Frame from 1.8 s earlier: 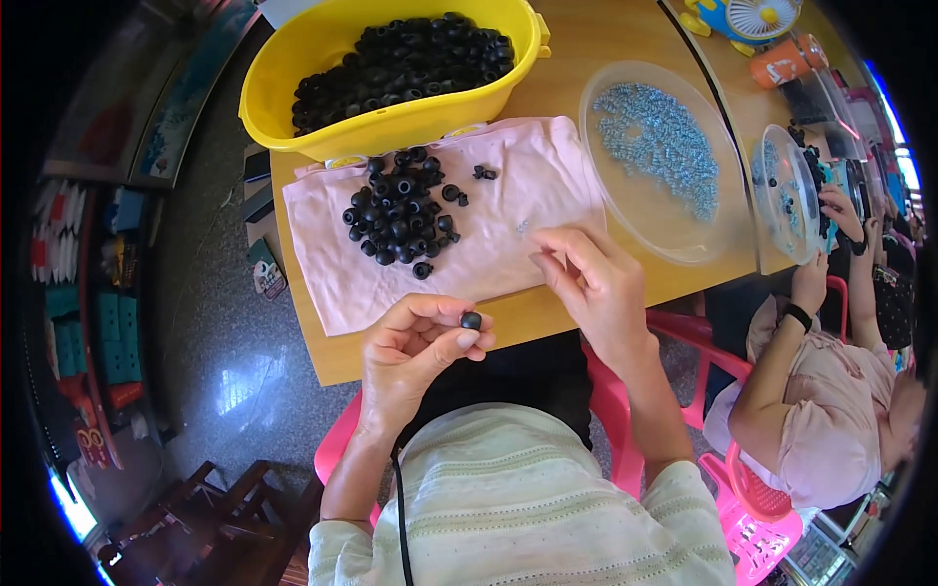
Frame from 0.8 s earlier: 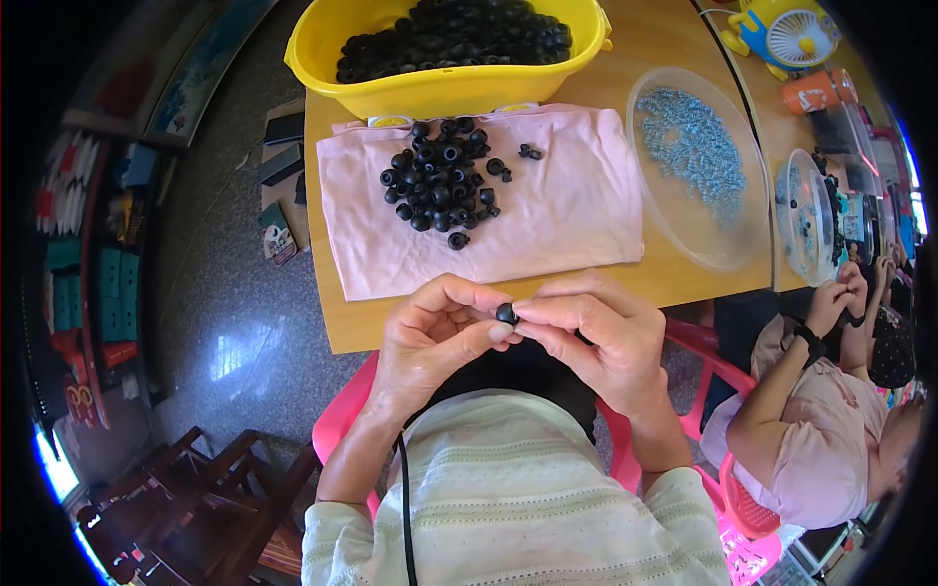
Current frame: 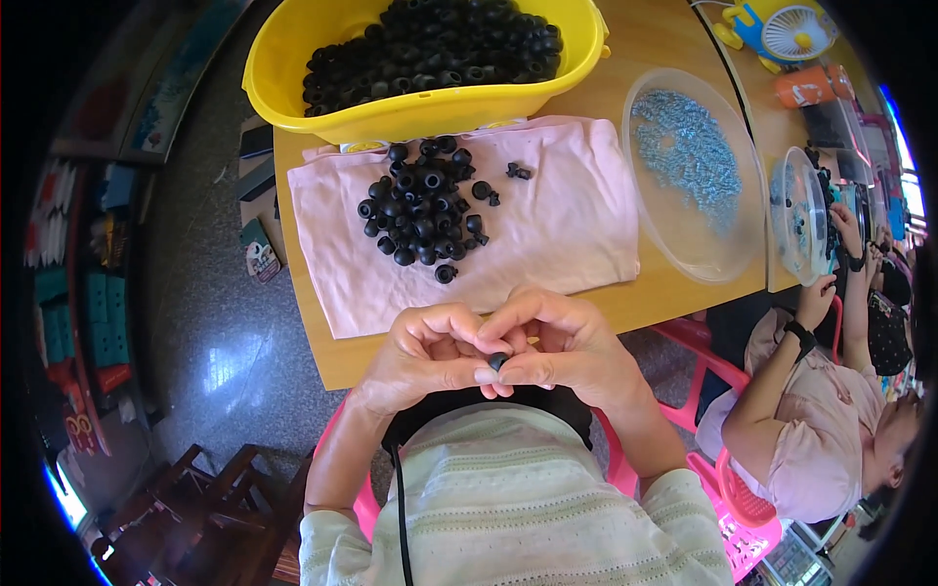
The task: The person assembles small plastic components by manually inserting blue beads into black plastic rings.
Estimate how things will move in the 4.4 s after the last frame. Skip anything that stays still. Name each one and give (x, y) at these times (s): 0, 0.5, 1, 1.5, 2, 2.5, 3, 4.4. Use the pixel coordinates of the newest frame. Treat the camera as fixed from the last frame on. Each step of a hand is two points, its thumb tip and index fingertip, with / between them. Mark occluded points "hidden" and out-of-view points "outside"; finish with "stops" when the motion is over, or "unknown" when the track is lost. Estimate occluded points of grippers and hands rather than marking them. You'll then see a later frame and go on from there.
black plastic ring: (498, 360) (479, 375) (472, 371) (434, 343) (432, 330) (472, 351) (495, 338) (524, 326)
small black plastic plug: (523, 174) (523, 174) (523, 174) (523, 174) (519, 181) (538, 240) (535, 238) (552, 310)
small bluish metal spring: hidden (480, 374) (472, 371) (428, 337) (428, 326) (476, 349) (501, 339) hidden
left hand: (488, 376)/(492, 352) (466, 393)/(474, 360) (462, 390)/(470, 355) (432, 371)/(430, 329) (431, 356)/(427, 314) (465, 369)/(458, 340) (490, 353)/(486, 325) (517, 339)/(511, 311)
right hand: (509, 379)/(495, 347) (489, 361)/(486, 337) (540, 190)/(537, 168) (553, 207)/(546, 183) (555, 198)/(544, 181) (559, 250)/(553, 236) (548, 246)/(541, 226) (558, 318)/(557, 296)

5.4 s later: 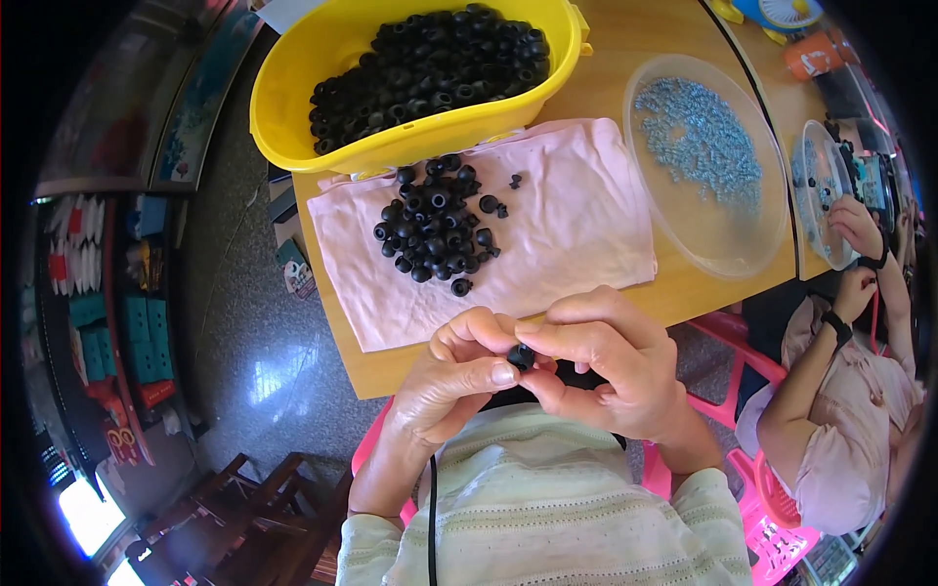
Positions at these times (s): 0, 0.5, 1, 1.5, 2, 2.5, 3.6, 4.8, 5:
black plastic ring: (520, 356) (503, 371) hidden hidden hidden hidden hidden hidden hidden
black plastic ring: (488, 204) (488, 204) (488, 204) (484, 206) (496, 333) (507, 340) hidden hidden hidden
small bluish metal spring: hidden hidden hidden hidden hidden hidden (554, 302) (560, 262) (558, 270)
small bluish metal spring: hidden hidden hidden hidden hidden hidden (550, 302) (553, 263) (554, 268)
small bluish metal spring: hidden hidden hidden hidden hidden hidden (553, 298) (531, 273) (536, 266)
left hand: (509, 366)/(498, 345) (490, 378)/(483, 353) outside outside (490, 355)/(487, 315) (504, 359)/(500, 331) (536, 317)/(543, 285) (525, 289)/(520, 276) (528, 294)/(525, 264)
right hand: (532, 372)/(530, 338) (516, 369)/(508, 356) (515, 248)/(514, 216) (501, 228)/(505, 202) (515, 339)/(502, 313) (650, 242)/(656, 225) (569, 310)/(567, 296) (571, 271)/(564, 250) (572, 275)/(563, 260)

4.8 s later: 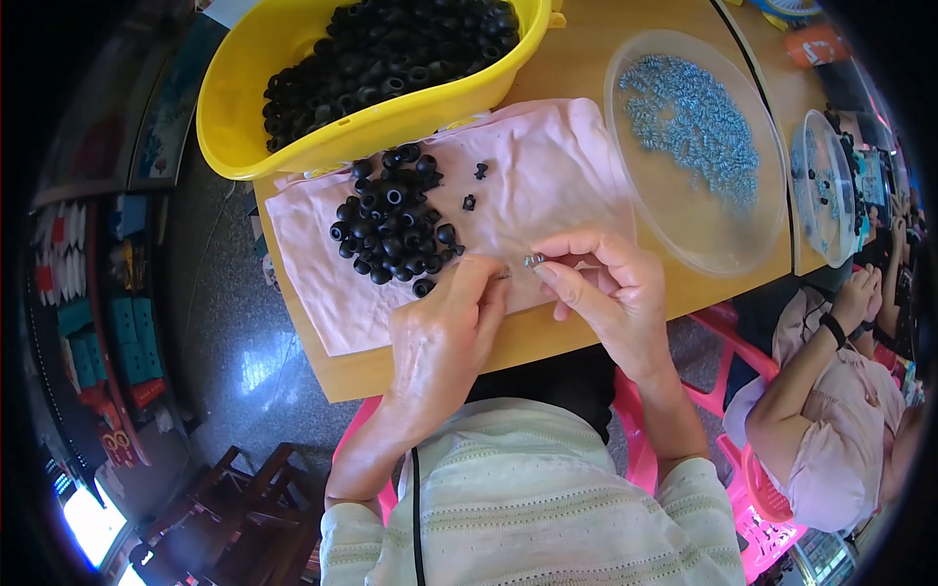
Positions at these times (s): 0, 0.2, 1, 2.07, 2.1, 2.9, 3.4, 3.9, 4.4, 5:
small bluish metal spring: (536, 259) (534, 268) (529, 286) (539, 286) (539, 287) (540, 285) (553, 284) (572, 284) (565, 284) (557, 283)
small bluish metal spring: (529, 261) (530, 267) (522, 283) (533, 290) (533, 290) (533, 289) (551, 281) (565, 288) hidden hidden
left hand: (500, 287)/(494, 273) (502, 294)/(498, 262) (516, 296)/(510, 280) (517, 301)/(528, 272) (519, 303)/(531, 273) (528, 301)/(529, 282) (536, 284)/(534, 295) (551, 302)/(556, 273) (535, 304)/(557, 279) (541, 295)/(545, 281)
right hand: (549, 269)/(542, 246) (549, 274)/(540, 257) (547, 294)/(539, 286) (557, 289)/(541, 280) (555, 289)/(539, 281) (561, 288)/(544, 284) (566, 296)/(565, 283) (585, 288)/(579, 281) (587, 291)/(574, 292) (573, 294)/(565, 294)

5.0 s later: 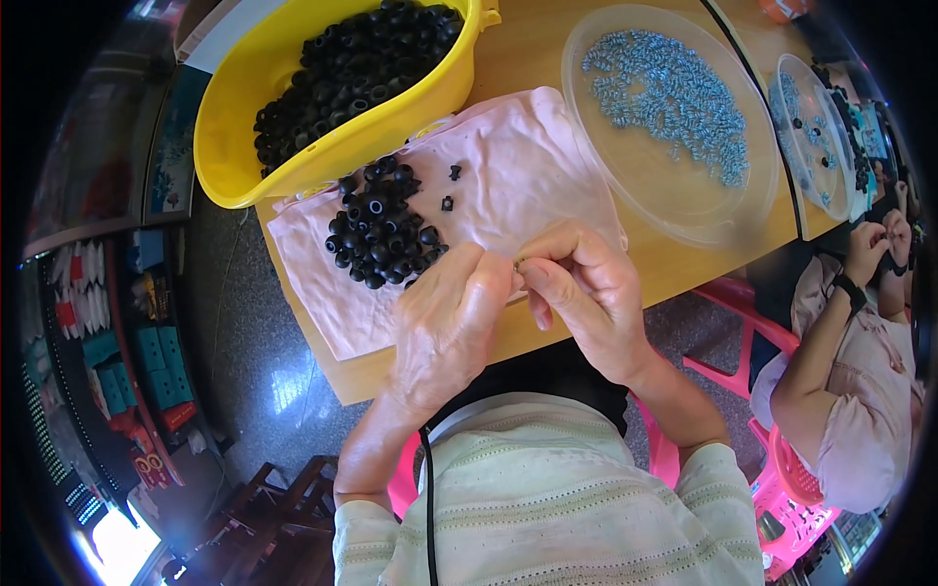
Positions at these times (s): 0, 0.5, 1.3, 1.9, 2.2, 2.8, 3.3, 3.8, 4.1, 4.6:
black plastic ring: hidden hidden hidden hidden (415, 320) (443, 342) (442, 347) (474, 339) (472, 341) (457, 334)
small bluish metal spring: (517, 267) (525, 272) (508, 276) (518, 260) (523, 253) (531, 241) (541, 243) (480, 338) (473, 337) (462, 334)
small bluish metal spring: hidden (519, 278) (487, 254) (483, 228) stops
left hand: (510, 281)/(504, 265) (504, 293)/(510, 253) (474, 262)/(467, 254) (465, 255)/(467, 234) (427, 344)/(445, 310) (450, 359)/(446, 323) (433, 361)/(430, 330) (464, 353)/(459, 323) (464, 354)/(459, 327) (451, 345)/(443, 324)
right hand: (531, 274)/(526, 276) (543, 269)/(531, 272) (513, 288)/(522, 275) (550, 253)/(546, 243) (546, 262)/(537, 248) (547, 254)/(541, 239) (554, 248)/(548, 235) (498, 343)/(487, 327) (487, 357)/(474, 329) (492, 249)/(478, 226)

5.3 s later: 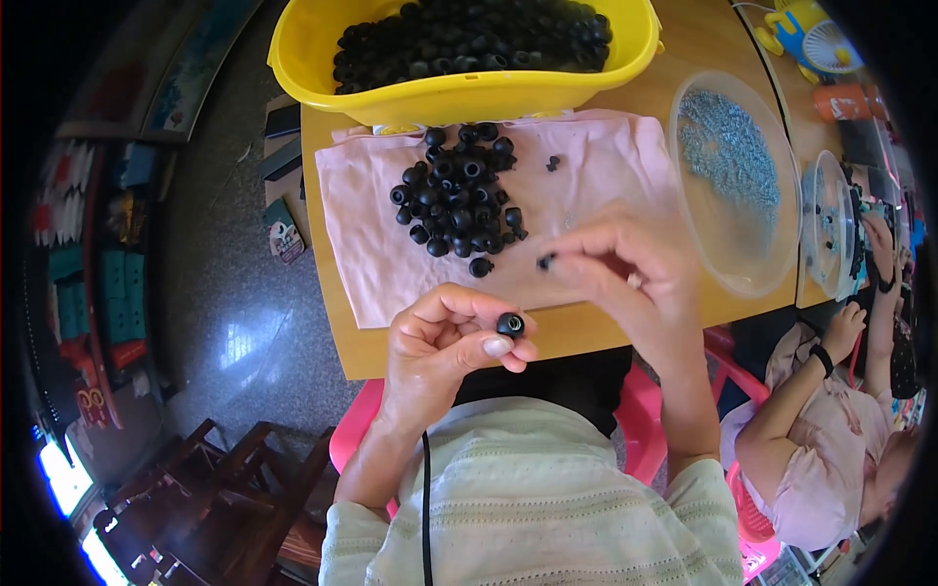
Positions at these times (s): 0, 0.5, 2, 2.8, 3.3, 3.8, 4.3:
black plastic ring: (510, 325) (529, 352) hidden hidden hidden hidden hidden
black plastic ring: (513, 217) (513, 217) (513, 217) (513, 217) (528, 269) (494, 314) (504, 324)
small black plastic plug: (545, 262) (553, 353) hidden hidden hidden hidden hidden
left hand: (502, 338)/(498, 311) (519, 366)/(517, 336) outside (419, 206)/(434, 176) (491, 313)/(488, 268) (489, 324)/(498, 296) (493, 340)/(508, 301)
right hand: (566, 256)/(570, 241) (558, 359)/(558, 338) (554, 314)/(563, 277) (528, 226)/(534, 207) (541, 278)/(550, 255) (564, 275)/(566, 252) (570, 243)/(570, 230)

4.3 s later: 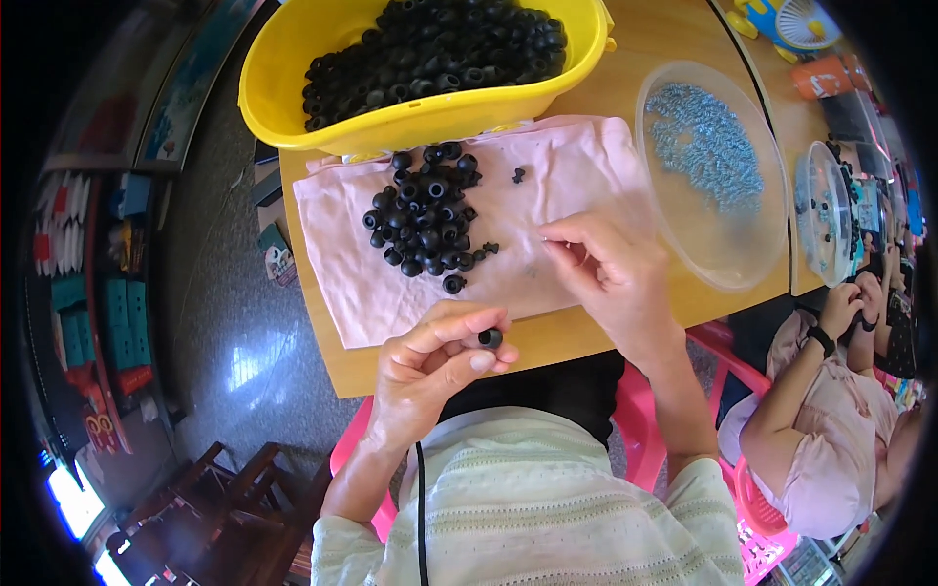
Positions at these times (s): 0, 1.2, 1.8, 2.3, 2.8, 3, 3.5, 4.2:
black plastic ring: (490, 338) (492, 358) (484, 356) (494, 341) (515, 373) (519, 376) (539, 365) (545, 335)
small black plastic plug: (491, 248) (491, 248) (496, 244) (518, 329) (530, 383) (552, 375) (552, 368) (550, 327)
small bluish metal spring: (545, 239) hidden (488, 354) (498, 341) (517, 366) (525, 377) hidden hidden
left hand: (482, 355)/(493, 316) (486, 364)/(488, 333) (478, 368)/(477, 339) (489, 357)/(482, 325) (510, 387)/(508, 356) (508, 389)/(504, 359) (528, 375)/(529, 347) (530, 350)/(531, 328)
right hand: (551, 254)/(550, 242) (514, 374)/(497, 344) (515, 255)/(517, 242) (534, 334)/(531, 317) (539, 390)/(537, 370) (556, 383)/(554, 357) (559, 376)/(556, 358) (555, 354)/(556, 313)

